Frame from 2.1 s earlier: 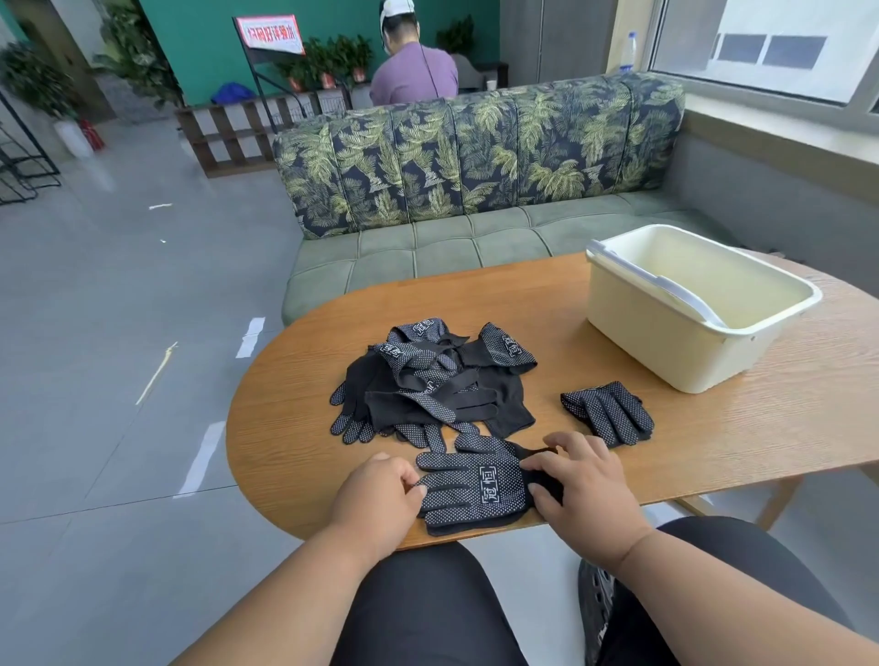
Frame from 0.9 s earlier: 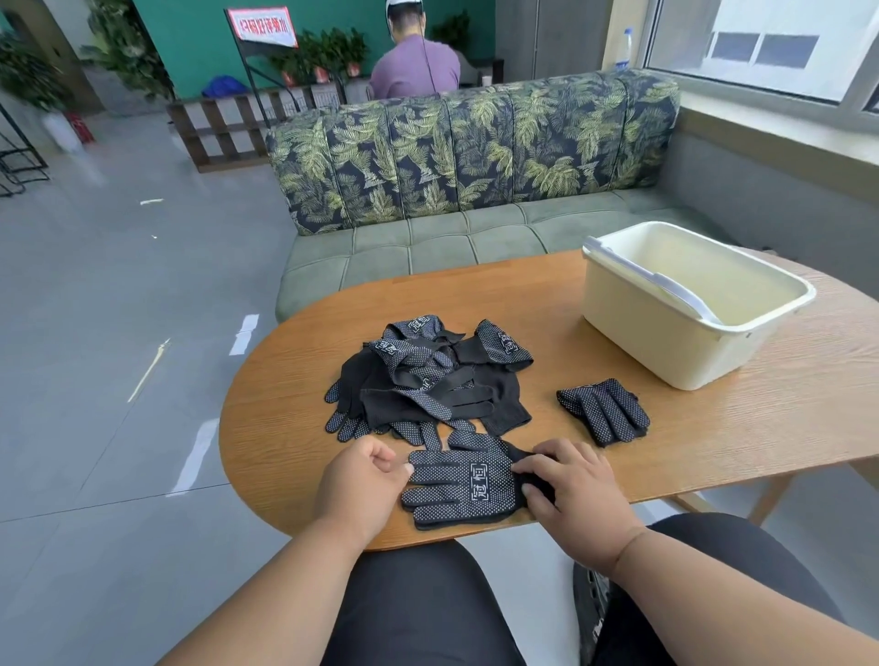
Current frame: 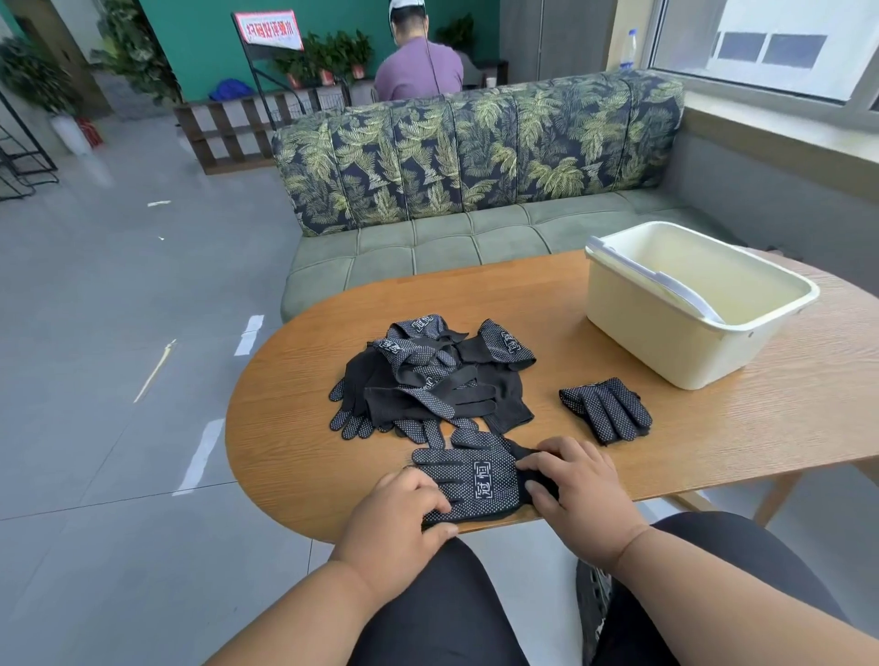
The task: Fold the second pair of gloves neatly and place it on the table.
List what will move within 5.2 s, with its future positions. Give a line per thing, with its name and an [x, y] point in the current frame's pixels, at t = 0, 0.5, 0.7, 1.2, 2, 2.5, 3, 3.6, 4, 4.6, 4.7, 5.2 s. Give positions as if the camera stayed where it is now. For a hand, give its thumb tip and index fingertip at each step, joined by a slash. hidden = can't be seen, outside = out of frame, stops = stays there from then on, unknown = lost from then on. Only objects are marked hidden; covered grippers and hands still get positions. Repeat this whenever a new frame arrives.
pair of black dotted gloves: [474, 479] [471, 480] [473, 481] [475, 480] [484, 480] [480, 484] [478, 482] [479, 483] [498, 489] [507, 481] [506, 478] [500, 479]
left hand: [460, 519]/[453, 499] [441, 510]/[444, 511] [444, 517]/[437, 502] [450, 498]/[440, 450] [472, 431]/[469, 418] [479, 435]/[471, 430] [479, 422]/[472, 409] [484, 438]/[473, 419] [510, 470]/[501, 445] [505, 469]/[497, 428] [504, 469]/[497, 428] [492, 477]/[476, 427]
right hand: [531, 482]/[520, 467] [515, 504]/[506, 492] [519, 508]/[508, 496] [518, 490]/[502, 473] [507, 499]/[506, 461] [509, 497]/[506, 451] [509, 496]/[507, 442] [510, 496]/[509, 440] [510, 494]/[516, 435] [511, 495]/[515, 436] [512, 496]/[515, 443] [521, 495]/[519, 476]

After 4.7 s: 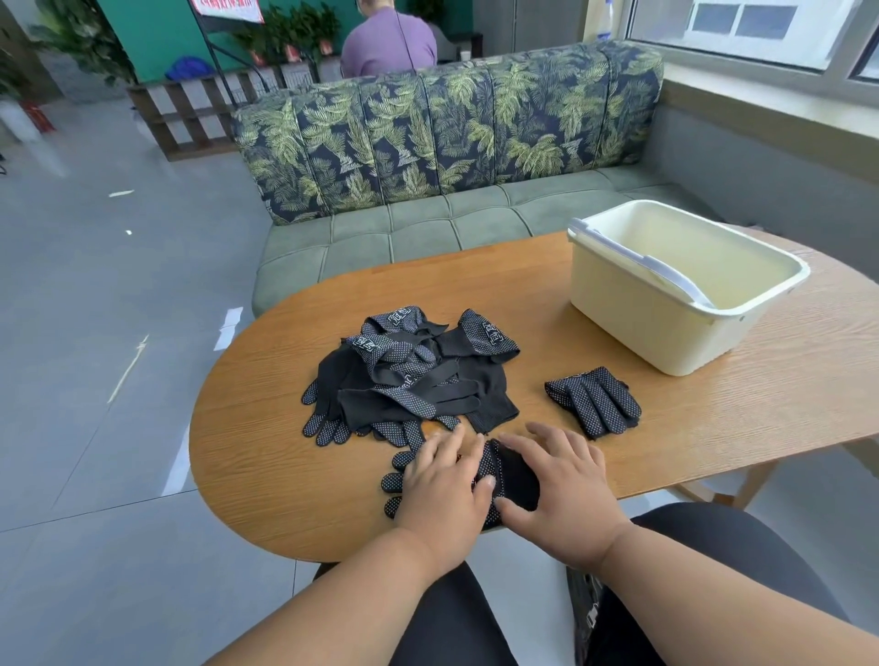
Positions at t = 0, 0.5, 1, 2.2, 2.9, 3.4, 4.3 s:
pair of black dotted gloves: [492, 481] [485, 483] [458, 491] [460, 487] [470, 480] [495, 480] [466, 465]
left hand: [489, 471]/[480, 428] [476, 482]/[459, 428] [417, 532]/[409, 529] [417, 512]/[431, 500] [444, 469]/[434, 475] [469, 489]/[476, 451] [460, 471]/[450, 449]
right hand: [498, 501]/[500, 443] [508, 499]/[506, 478] [508, 507]/[509, 482] [487, 569]/[467, 515] [499, 563]/[470, 512] [529, 480]/[539, 447] [515, 488]/[492, 465]

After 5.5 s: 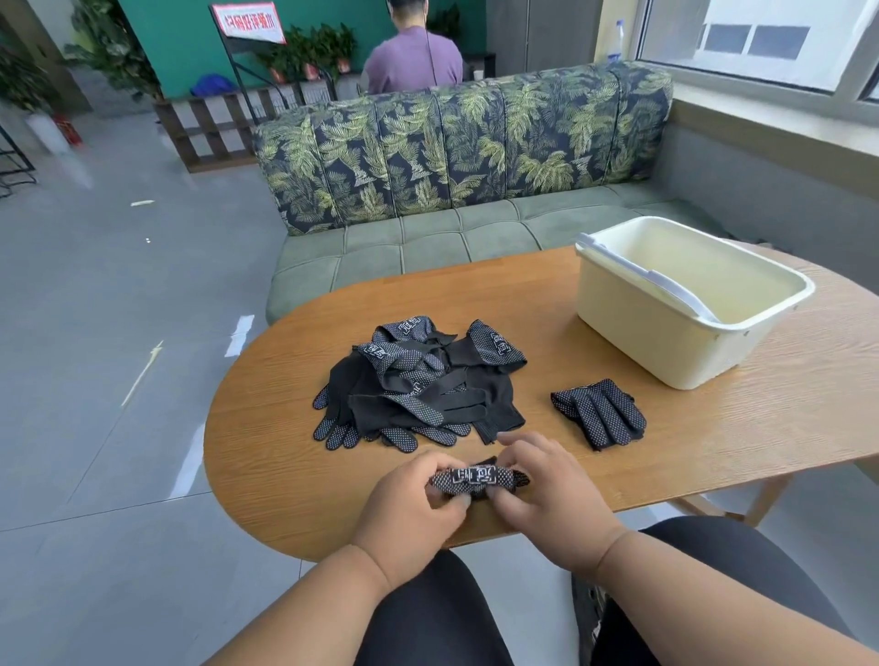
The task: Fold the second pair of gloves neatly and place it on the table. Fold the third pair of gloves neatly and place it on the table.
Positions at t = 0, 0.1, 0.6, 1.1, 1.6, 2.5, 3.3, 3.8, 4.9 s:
pair of black dotted gloves: [477, 481] [491, 471] [602, 401] [595, 398] [593, 405] [603, 407] stops
black dotted work glove: [386, 412] [386, 412] [386, 412] [386, 412] [386, 412] [388, 415] [347, 441] [367, 495] [367, 495]
black dotted work glove: [389, 360] [389, 360] [389, 360] [389, 360] [389, 360] [389, 360] [389, 360] [385, 359] [445, 465]
left hand: [467, 497]/[467, 469] [470, 476]/[464, 461] [458, 473]/[456, 465] [458, 475]/[455, 468] [459, 476]/[456, 468] [379, 412]/[370, 418] [323, 415]/[335, 409] [341, 397]/[356, 404] [426, 440]/[434, 444]
right hand: [491, 490]/[497, 476] [499, 472]/[510, 470] [612, 379]/[606, 382] [603, 373]/[604, 371] [600, 388]/[625, 367] [548, 453]/[547, 452] [548, 457]/[547, 455] [546, 458]/[544, 455] [476, 500]/[468, 448]

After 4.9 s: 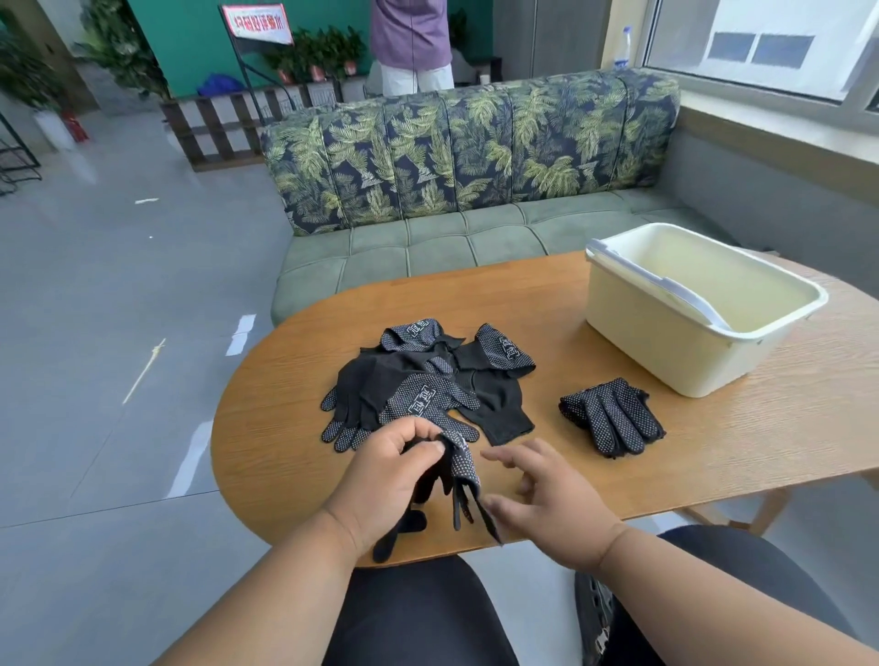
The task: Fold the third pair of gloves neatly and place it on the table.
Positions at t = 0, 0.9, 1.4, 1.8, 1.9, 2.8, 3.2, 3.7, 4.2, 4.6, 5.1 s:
black dotted work glove: [401, 523] [350, 495] [209, 447] [463, 502] [487, 498] [461, 503] [467, 505] [469, 502] [481, 503] [482, 502] [471, 497]
black dotted work glove: [455, 470] [492, 467] [411, 461] [510, 509] [520, 511] [495, 524] stops
left hand: [438, 444]/[447, 448] [353, 433]/[366, 416] [255, 376]/[244, 355] [491, 481]/[479, 445] [485, 493]/[489, 455] [414, 484]/[402, 455] [434, 494]/[427, 445] [444, 507]/[421, 443] [447, 504]/[419, 440] [443, 498]/[417, 439] [440, 495]/[415, 442]
right hand: [487, 506]/[479, 453] [512, 430]/[522, 433] [445, 415]/[440, 412] [520, 467]/[528, 463] [528, 468]/[536, 468] [540, 483]/[553, 484] [548, 482]/[528, 462] [522, 491]/[509, 459] [535, 493]/[511, 452] [546, 492]/[512, 458] [541, 493]/[514, 464]

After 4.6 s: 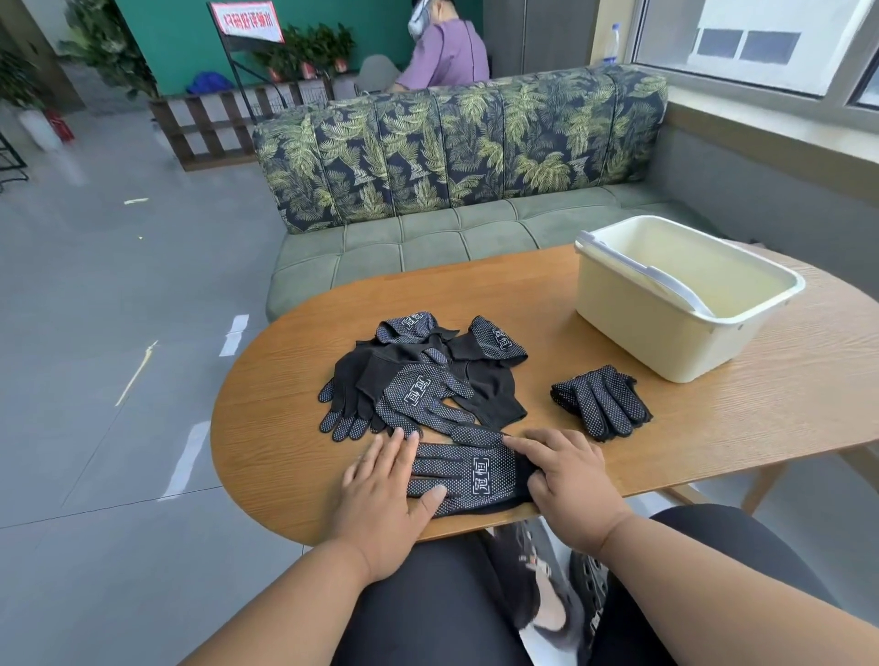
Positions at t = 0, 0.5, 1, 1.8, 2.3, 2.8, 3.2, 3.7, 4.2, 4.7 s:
black dotted work glove: [475, 474] [474, 474] [475, 473] [484, 470] [479, 474] [479, 474] [481, 474] [484, 474] [499, 480] [504, 468]
left hand: [439, 481]/[413, 426] [436, 479]/[411, 429] [438, 479]/[409, 424] [487, 477]/[465, 422] [473, 418]/[467, 418] [479, 406]/[472, 398] [484, 409]/[476, 397] [493, 428]/[484, 423] [515, 460]/[506, 457] [505, 460]/[508, 431]

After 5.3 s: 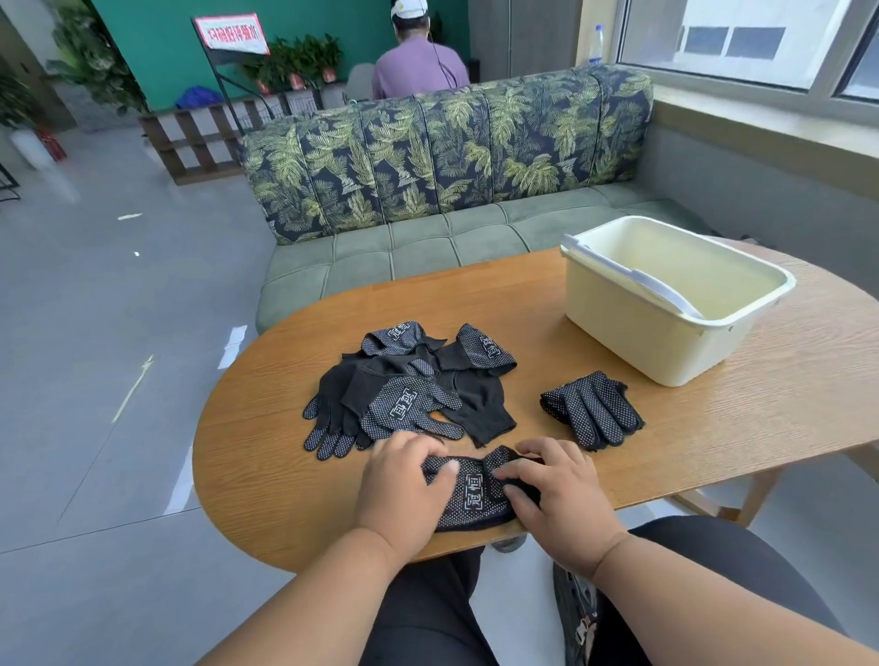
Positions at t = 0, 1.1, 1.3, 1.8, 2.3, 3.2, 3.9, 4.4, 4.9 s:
black dotted work glove: [483, 520] [474, 521] [473, 519] [468, 522] [473, 519] [498, 502] [468, 466] [462, 472] [473, 469]
left hand: [456, 460]/[449, 458] [426, 512]/[415, 503] [423, 511]/[406, 504] [435, 525]/[443, 503] [463, 484]/[444, 467] [506, 531]/[488, 482] [462, 477]/[463, 498] [450, 465]/[421, 422] [455, 452]/[451, 431]
right hand: [508, 487]/[499, 475] [494, 510]/[503, 480] [497, 506]/[503, 478] [478, 514]/[505, 479] [479, 517]/[503, 477] [518, 481]/[539, 473] [519, 468]/[500, 455] [497, 507]/[491, 493] [491, 522]/[498, 500]

